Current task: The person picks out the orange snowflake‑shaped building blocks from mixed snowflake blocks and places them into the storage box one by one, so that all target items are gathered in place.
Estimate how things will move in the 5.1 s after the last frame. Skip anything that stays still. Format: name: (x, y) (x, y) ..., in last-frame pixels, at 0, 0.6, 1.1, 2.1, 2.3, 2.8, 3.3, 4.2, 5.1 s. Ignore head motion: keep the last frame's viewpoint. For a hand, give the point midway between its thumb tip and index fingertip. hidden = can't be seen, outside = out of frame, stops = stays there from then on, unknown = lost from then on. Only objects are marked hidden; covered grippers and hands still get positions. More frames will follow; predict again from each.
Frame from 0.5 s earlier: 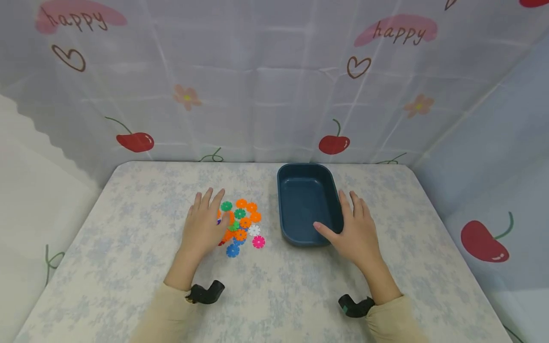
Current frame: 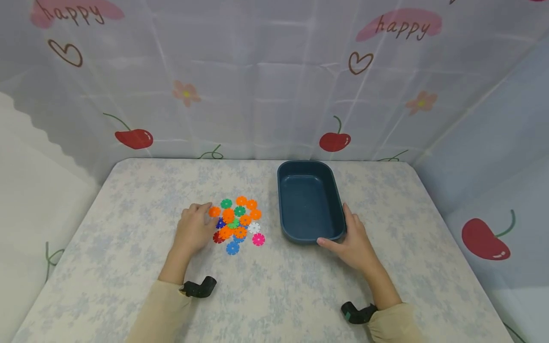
orange snowflake block: (214, 212) (216, 212) (217, 212) (221, 215) (221, 215) (222, 206) (272, 183) (316, 177) (314, 184)
left hand: (217, 211) (218, 214) (216, 214) (222, 214) (222, 214) (224, 206) (274, 183) (318, 179) (316, 184)

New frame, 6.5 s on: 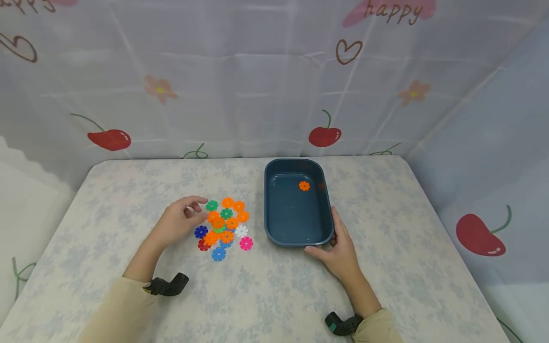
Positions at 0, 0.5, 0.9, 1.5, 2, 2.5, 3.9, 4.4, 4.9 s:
orange snowflake block: (214, 217) (214, 217) (213, 217) (210, 219) (208, 217) (243, 199) (310, 198) stops

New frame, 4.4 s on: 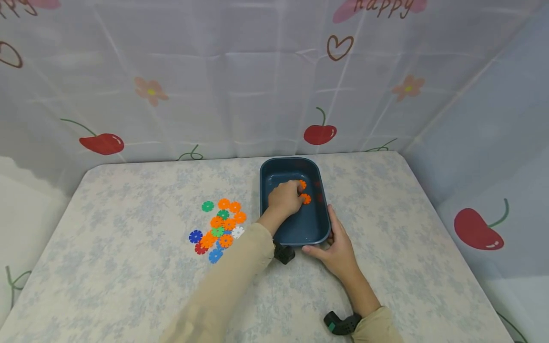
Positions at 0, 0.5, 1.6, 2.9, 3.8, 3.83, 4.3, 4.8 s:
orange snowflake block: (207, 242) (207, 242) (206, 238) (256, 212) (304, 215) stops
left hand: (306, 195) (301, 198) (211, 240) (261, 215) (309, 214) (309, 215) (309, 216) (312, 212)

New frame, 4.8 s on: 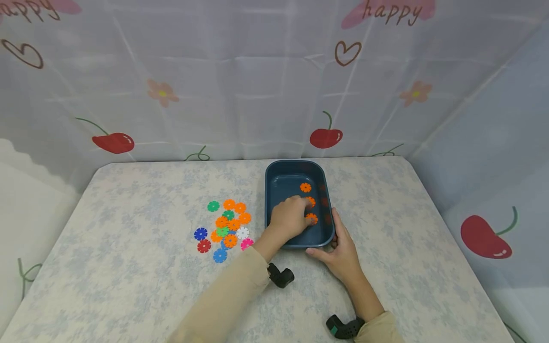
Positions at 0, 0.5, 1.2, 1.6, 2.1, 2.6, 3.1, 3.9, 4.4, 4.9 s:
orange snowflake block: (245, 218) (245, 218) (245, 218) (245, 218) (245, 219) (243, 220) (243, 206) (301, 218) (307, 224) (307, 232)
left hand: (316, 214) (283, 198) (249, 217) (251, 220) (251, 221) (251, 222) (250, 207) (305, 220) (311, 226) (311, 233)

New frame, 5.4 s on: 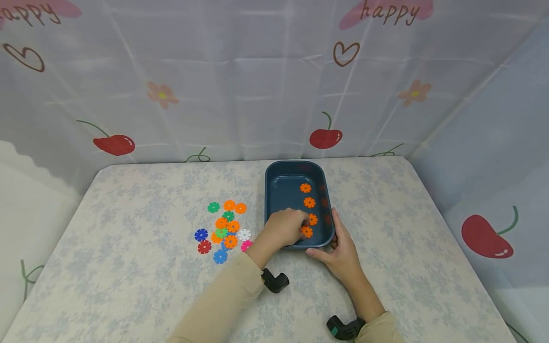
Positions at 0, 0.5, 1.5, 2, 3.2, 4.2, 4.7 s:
orange snowflake block: (241, 208) (241, 208) (241, 208) (240, 209) (243, 210) (289, 222) (292, 224)
left hand: (310, 233) (305, 216) (244, 209) (244, 210) (249, 210) (294, 223) (296, 228)

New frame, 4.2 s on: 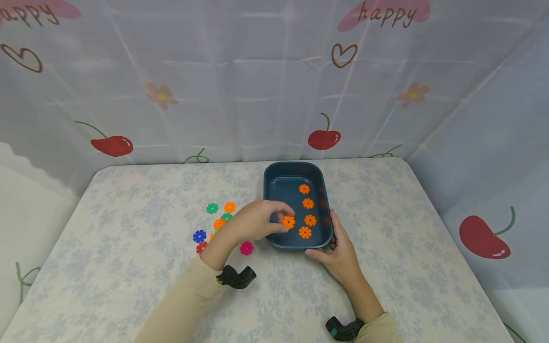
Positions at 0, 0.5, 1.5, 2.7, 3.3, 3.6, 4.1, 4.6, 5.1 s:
left hand: (293, 224) (295, 228) (294, 231) (266, 207) (232, 209) (235, 208) (238, 208) (241, 210) (244, 208)

